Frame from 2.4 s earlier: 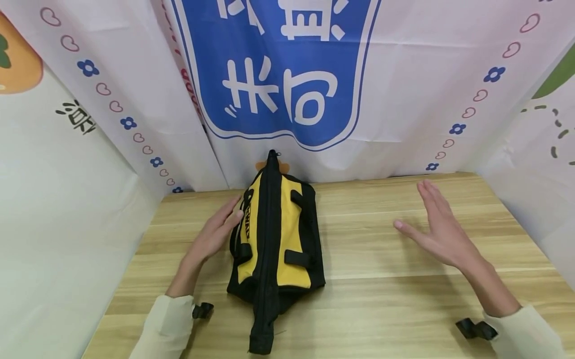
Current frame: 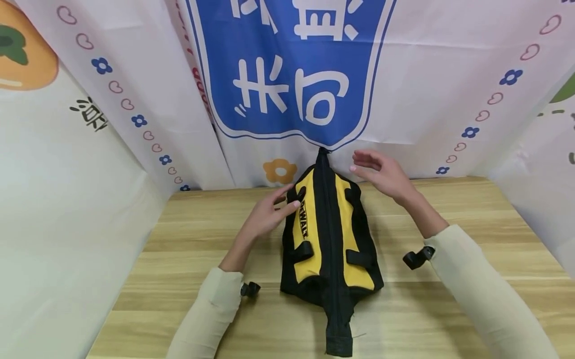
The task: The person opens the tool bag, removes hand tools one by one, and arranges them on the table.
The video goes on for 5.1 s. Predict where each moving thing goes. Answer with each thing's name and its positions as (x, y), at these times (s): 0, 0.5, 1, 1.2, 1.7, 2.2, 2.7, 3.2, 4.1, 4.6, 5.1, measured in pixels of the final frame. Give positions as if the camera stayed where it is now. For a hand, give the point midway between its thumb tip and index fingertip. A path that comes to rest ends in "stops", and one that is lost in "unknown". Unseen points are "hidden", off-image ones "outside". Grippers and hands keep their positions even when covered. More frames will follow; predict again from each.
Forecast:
left hand: (290, 193) (294, 169) (299, 164) (299, 163) (302, 155) (312, 154) stops
right hand: (344, 161) (330, 152) (325, 149) (323, 150) (321, 153) (321, 154) (322, 157) (321, 167) (329, 203) (333, 226) (337, 262)

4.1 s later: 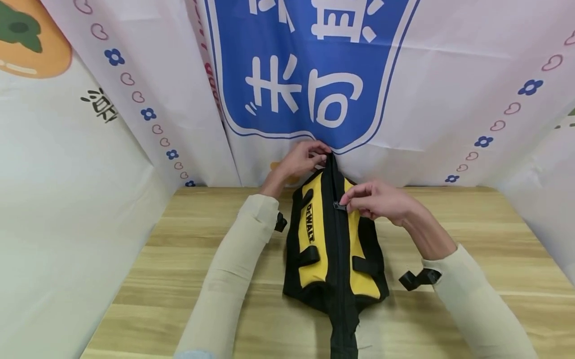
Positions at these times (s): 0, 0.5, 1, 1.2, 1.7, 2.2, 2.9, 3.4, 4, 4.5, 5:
left hand: (320, 155) (320, 155) (322, 155) (322, 156) (321, 155) (302, 158) (305, 195) (319, 193) (323, 195) (305, 200) (286, 205)
right hand: (338, 207) (342, 230) (345, 267) (346, 277) (347, 294) (351, 262) (347, 221) (337, 214) (337, 215) (356, 217) (372, 216)

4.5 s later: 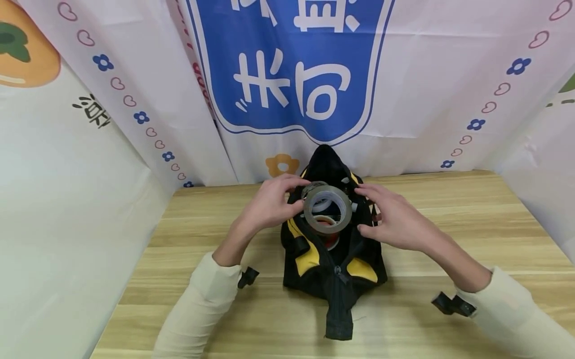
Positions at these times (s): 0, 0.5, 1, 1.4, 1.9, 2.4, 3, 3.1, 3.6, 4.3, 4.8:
left hand: (297, 193) (279, 200) (265, 201) (260, 199) (275, 192) (288, 189) (289, 188) (288, 186) (290, 192) stops
right hand: (349, 208) (365, 206) (380, 203) (384, 201) (367, 200) (359, 202) (358, 200) (357, 198) (349, 183) (321, 178) (311, 182)

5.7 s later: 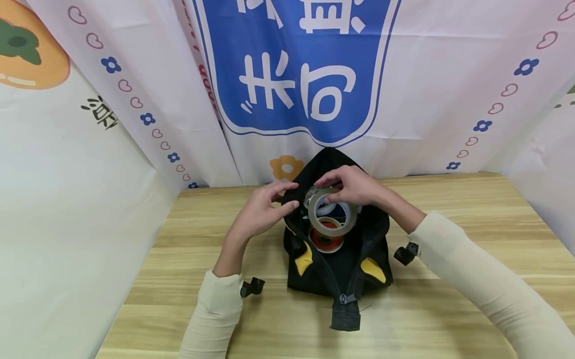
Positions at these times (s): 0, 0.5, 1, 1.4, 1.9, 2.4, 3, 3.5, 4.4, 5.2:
wide clear packing tape roll: (332, 212) (332, 212) (332, 212) (330, 212) (329, 204) (339, 196) (366, 185) (395, 178) (426, 180) (413, 197)
right hand: (313, 193) (313, 195) (313, 194) (318, 192) (324, 181) (335, 172) (364, 160) (396, 156) (428, 164) (416, 183)

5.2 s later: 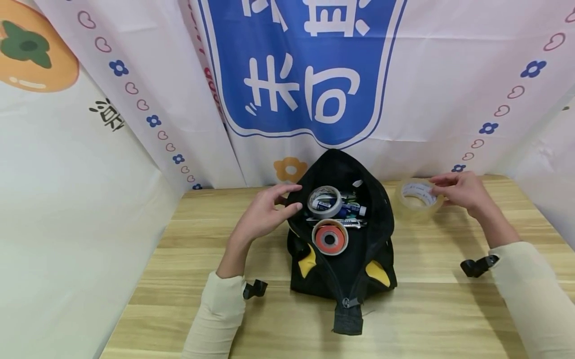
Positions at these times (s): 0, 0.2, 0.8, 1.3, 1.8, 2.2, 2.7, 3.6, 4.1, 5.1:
narrow white tape roll: (324, 201) (324, 201) (324, 201) (324, 201) (324, 201) (324, 201) (324, 201) (322, 205) (327, 195) (354, 170)
right hand: (421, 186) (421, 187) (399, 166) (364, 158) (325, 171) (318, 184) (317, 199) (317, 214) (320, 205) (351, 185)

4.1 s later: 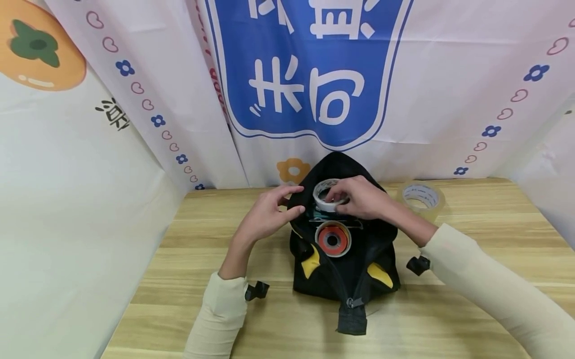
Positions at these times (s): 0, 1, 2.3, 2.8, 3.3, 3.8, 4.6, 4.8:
narrow white tape roll: (331, 195) (359, 171) (446, 172) (456, 185) (454, 197) (454, 197) (459, 198) (460, 199)
right hand: (323, 206) (355, 186) (437, 182) (447, 192) (443, 206) (444, 199) (381, 180) (354, 185)

